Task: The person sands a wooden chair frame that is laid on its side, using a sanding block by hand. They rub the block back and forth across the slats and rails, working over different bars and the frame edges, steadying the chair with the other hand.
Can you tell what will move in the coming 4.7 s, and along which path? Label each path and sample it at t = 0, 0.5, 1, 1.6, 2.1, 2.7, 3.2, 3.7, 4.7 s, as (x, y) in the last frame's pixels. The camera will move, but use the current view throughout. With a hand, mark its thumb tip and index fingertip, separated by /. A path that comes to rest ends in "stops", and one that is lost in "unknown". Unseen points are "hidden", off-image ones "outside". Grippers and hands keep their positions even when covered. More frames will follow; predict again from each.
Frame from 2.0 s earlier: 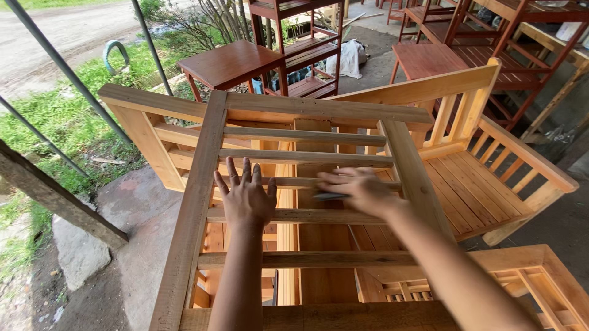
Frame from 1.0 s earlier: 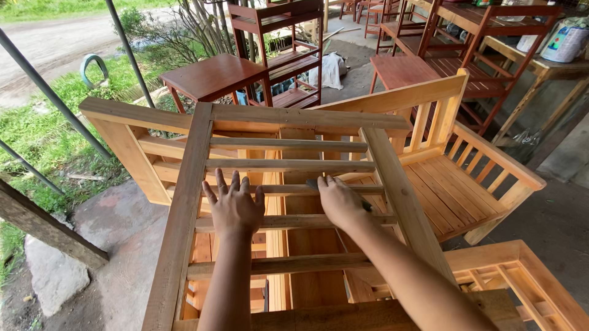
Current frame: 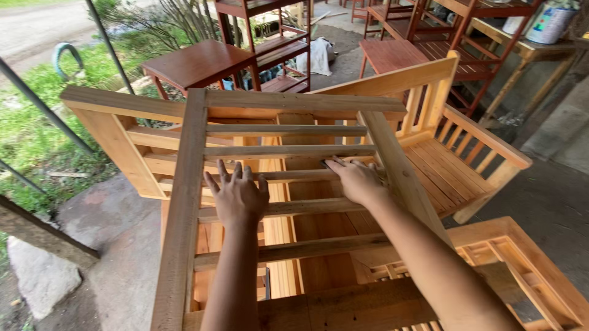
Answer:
folded sandpaper, dark with tan backing: (348, 167) (350, 167) (365, 169) (307, 173) (310, 163) (324, 170) (305, 177) (318, 178) (331, 175)
left hand: (262, 174)/(246, 168) (261, 176)/(248, 175) (260, 176)/(247, 170) (260, 174)/(245, 166) (259, 175)/(245, 168) (255, 180)/(241, 171) (252, 181)/(240, 173) (249, 186)/(236, 175) (254, 180)/(232, 157)
right hand: (351, 178)/(330, 160) (352, 173)/(345, 173) (354, 173)/(349, 166) (328, 173)/(317, 166) (323, 178)/(306, 168) (315, 181)/(319, 147) (298, 181)/(296, 149) (312, 180)/(320, 162) (318, 177)/(328, 159)

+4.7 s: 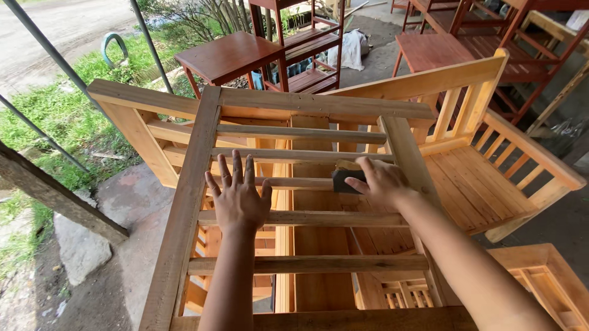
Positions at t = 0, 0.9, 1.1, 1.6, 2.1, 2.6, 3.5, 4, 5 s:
folded sandpaper, dark with tan backing: (349, 178) (345, 177) (305, 182) (296, 180) (298, 178) (293, 183) (297, 181) (308, 179) (336, 171)
left hand: (268, 179)/(248, 153) (274, 184)/(258, 160) stops
right hand: (335, 179)/(348, 161) (329, 178)/(341, 162) (308, 181)/(321, 164) (303, 191)/(316, 163) (308, 189)/(319, 164) (307, 187)/(315, 163) (307, 182)/(315, 160) (314, 177)/(319, 158) (347, 176)/(342, 164)

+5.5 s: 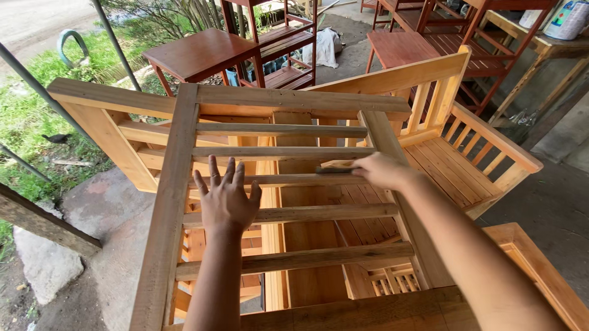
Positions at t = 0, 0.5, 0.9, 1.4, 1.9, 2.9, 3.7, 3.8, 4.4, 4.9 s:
folded sandpaper, dark with tan backing: (338, 167) (338, 167) (340, 166) (316, 166) (307, 163) (342, 163) (307, 203) (306, 202) (313, 192) (329, 192)
left hand: (255, 181)/(238, 162) (257, 180)/(241, 158) (257, 180)/(241, 160) (254, 177)/(239, 161) (257, 179)/(240, 159) (256, 178)/(243, 159) (261, 175)/(247, 156) (280, 189)/(260, 161) stops
right hand: (342, 172)/(337, 169) (340, 172)/(337, 171) (346, 169)/(344, 167) (338, 166)/(334, 163) (336, 165)/(335, 163) (345, 167)/(339, 163) (325, 209)/(310, 194) (324, 207)/(309, 193) (344, 197)/(336, 192) (348, 194)/(334, 192)

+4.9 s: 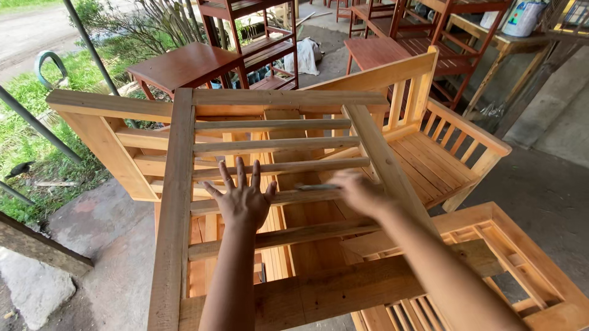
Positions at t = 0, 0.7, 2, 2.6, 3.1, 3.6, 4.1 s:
folded sandpaper, dark with tan backing: (320, 188) (311, 186) (311, 205) (349, 191) (367, 195) (375, 189) (342, 190)
left hand: (273, 183)/(256, 160) (271, 180)/(260, 160) (265, 185)/(256, 163) (264, 185)/(256, 162) (276, 184)/(268, 162) (279, 183)/(272, 161) (285, 182)/(276, 160)
right hand: (338, 188)/(325, 187) (336, 203)/(308, 185) (313, 201)/(311, 183) (345, 192)/(341, 183) (356, 191)/(356, 183) (369, 190)/(363, 181) (338, 174)/(331, 178)

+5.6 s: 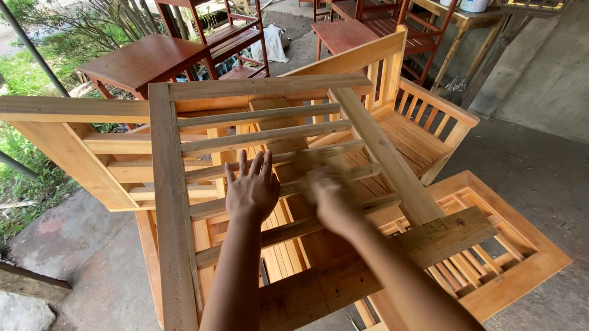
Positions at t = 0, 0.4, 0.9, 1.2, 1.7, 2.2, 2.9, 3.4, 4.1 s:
folded sandpaper, dark with tan backing: (320, 172) (304, 166) (294, 171) (295, 172) (301, 171) (297, 169) (325, 165) (382, 162) (353, 165)
right hand: (332, 185)/(319, 168) (316, 190)/(310, 179) (318, 187)/(307, 177) (321, 188)/(311, 177) (323, 183)/(316, 178) (320, 183)/(311, 179) (331, 176)/(327, 175) (345, 176)/(342, 172) (318, 165)/(337, 151)

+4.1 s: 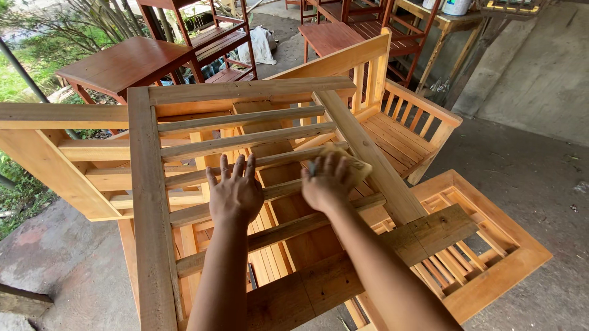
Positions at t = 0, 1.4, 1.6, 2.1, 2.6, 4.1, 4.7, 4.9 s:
folded sandpaper, dark with tan backing: (341, 166) (381, 160) (315, 171) (294, 172) (298, 167) (312, 172) (361, 162) (311, 174)
right hand: (305, 167)/(324, 153) (342, 157)/(362, 142) (293, 186)/(304, 164) (277, 193)/(278, 168) (279, 181)/(285, 158) (308, 194)/(306, 186) (337, 172)/(338, 175) (307, 188)/(306, 174)

